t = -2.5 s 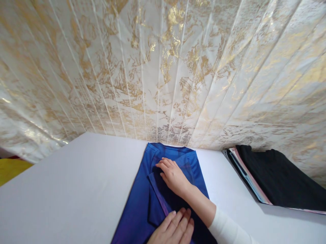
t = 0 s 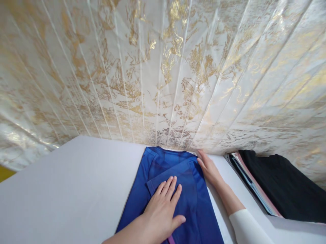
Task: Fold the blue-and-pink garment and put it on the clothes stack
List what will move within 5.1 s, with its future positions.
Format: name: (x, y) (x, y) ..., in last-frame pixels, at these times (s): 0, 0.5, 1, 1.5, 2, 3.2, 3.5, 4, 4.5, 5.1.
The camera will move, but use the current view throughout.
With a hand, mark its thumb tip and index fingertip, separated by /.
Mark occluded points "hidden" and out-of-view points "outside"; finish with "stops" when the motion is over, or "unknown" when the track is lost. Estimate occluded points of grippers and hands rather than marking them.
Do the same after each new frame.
blue-and-pink shirt: (169, 198) (169, 199) (170, 200) (170, 200) (170, 200) (170, 201) (169, 200) (171, 200) (170, 198) (168, 206)
left hand: (188, 219)/(183, 187) (201, 217)/(196, 186) (201, 218)/(197, 187) (201, 219)/(198, 187) (200, 219)/(198, 188) (207, 226)/(204, 196) (214, 242)/(207, 204) (179, 202)/(178, 180) (150, 174)/(148, 159) (162, 190)/(164, 171)
right hand: (198, 158)/(197, 150) (200, 175)/(198, 172) (203, 169)/(203, 173) (200, 173)/(198, 174) (208, 174)/(207, 178) unknown

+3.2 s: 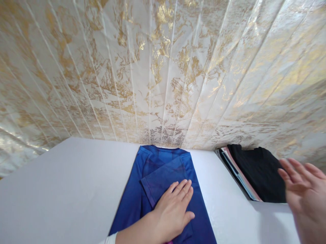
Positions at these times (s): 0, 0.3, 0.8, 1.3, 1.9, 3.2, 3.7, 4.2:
blue-and-pink shirt: (163, 197) (163, 195) (164, 196) (164, 194) (161, 201) (161, 210) stops
left hand: (197, 216)/(194, 190) (202, 229)/(198, 196) (171, 196)/(171, 176) (145, 172)/(143, 158) (156, 187)/(157, 169) outside/(173, 242) outside/(183, 242) outside/(179, 230)

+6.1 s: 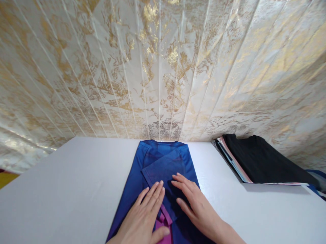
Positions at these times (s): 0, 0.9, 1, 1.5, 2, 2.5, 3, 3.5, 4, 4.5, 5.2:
blue-and-pink shirt: (161, 193) (161, 190) (162, 189) (163, 187) (162, 184) (162, 185) (162, 189) stops
left hand: (167, 232)/(168, 192) (177, 224)/(185, 211) (179, 224)/(187, 213) (166, 180)/(164, 163) (153, 152)/(147, 143) (153, 153)/(150, 143) (164, 178)/(165, 164) (165, 181)/(167, 165) (160, 174)/(163, 162) (151, 163)/(150, 165) (171, 195)/(175, 182)
right hand: (180, 199)/(171, 184) (173, 168)/(173, 156) (171, 165)/(173, 154) (173, 160)/(175, 150) (174, 153)/(177, 144) (175, 152)/(177, 144) (172, 185)/(168, 169) (178, 186)/(175, 168) (171, 194)/(167, 175) (165, 199)/(163, 178) (188, 176)/(180, 164)

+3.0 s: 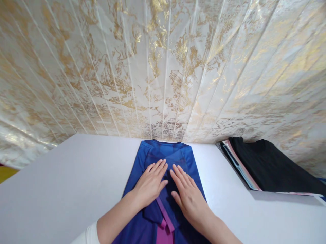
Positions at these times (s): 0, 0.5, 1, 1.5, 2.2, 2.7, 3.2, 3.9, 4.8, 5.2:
left hand: (167, 181)/(169, 166) (168, 184)/(170, 167) (163, 177)/(166, 164) (153, 164)/(153, 166) (174, 200)/(179, 187) (181, 237)/(186, 201) (180, 226)/(186, 202) (171, 196)/(168, 172) (211, 208)/(200, 179) (210, 208)/(203, 180)
right hand: (176, 189)/(172, 171) (181, 190)/(180, 171) (174, 198)/(171, 177) (169, 204)/(166, 181) (193, 180)/(184, 166) (184, 171)/(176, 164) (170, 171)/(170, 157) (190, 158)/(188, 149) (189, 146)/(185, 145) (190, 145)/(186, 144)

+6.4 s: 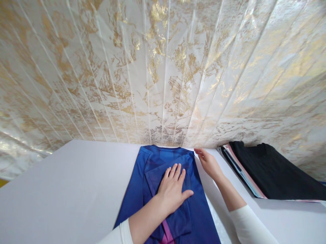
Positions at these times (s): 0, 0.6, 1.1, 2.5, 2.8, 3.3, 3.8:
blue-and-pink shirt: (166, 197) (166, 197) (166, 197) (166, 196) (165, 198) (167, 205) (165, 208)
left hand: (195, 191)/(186, 171) (164, 164)/(162, 163) (160, 163)/(162, 162) (187, 187)/(181, 168) (180, 186)/(175, 167) (170, 202)/(172, 181) (165, 204)/(169, 184)
right hand: (199, 155)/(194, 151) (198, 157)/(192, 153) (199, 158)/(192, 150) (188, 155)/(184, 149) (174, 162)/(177, 152) (180, 178)/(174, 163) (168, 209)/(166, 184)

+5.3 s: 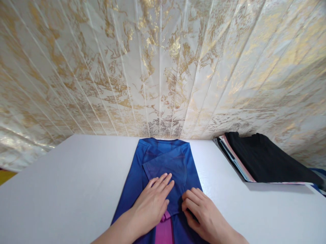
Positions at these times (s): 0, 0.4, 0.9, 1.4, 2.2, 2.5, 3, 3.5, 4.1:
blue-and-pink shirt: (163, 191) (162, 189) (162, 189) (163, 188) (162, 188) (163, 187) (163, 186) (164, 186) (162, 182)
left hand: (166, 199)/(176, 184) (185, 235)/(186, 200) (180, 225)/(187, 206) (175, 191)/(172, 170) (166, 185)/(169, 168) (165, 177)/(163, 161) (160, 181)/(159, 164) (161, 183)/(158, 165) (149, 186)/(143, 167)
right hand: (188, 207)/(184, 214) (193, 185)/(184, 179) (182, 176)/(178, 166) (171, 177)/(170, 161) (173, 175)/(172, 161) (172, 178)/(173, 162) (171, 177)/(172, 160) (160, 196)/(160, 174) (145, 174)/(139, 163)

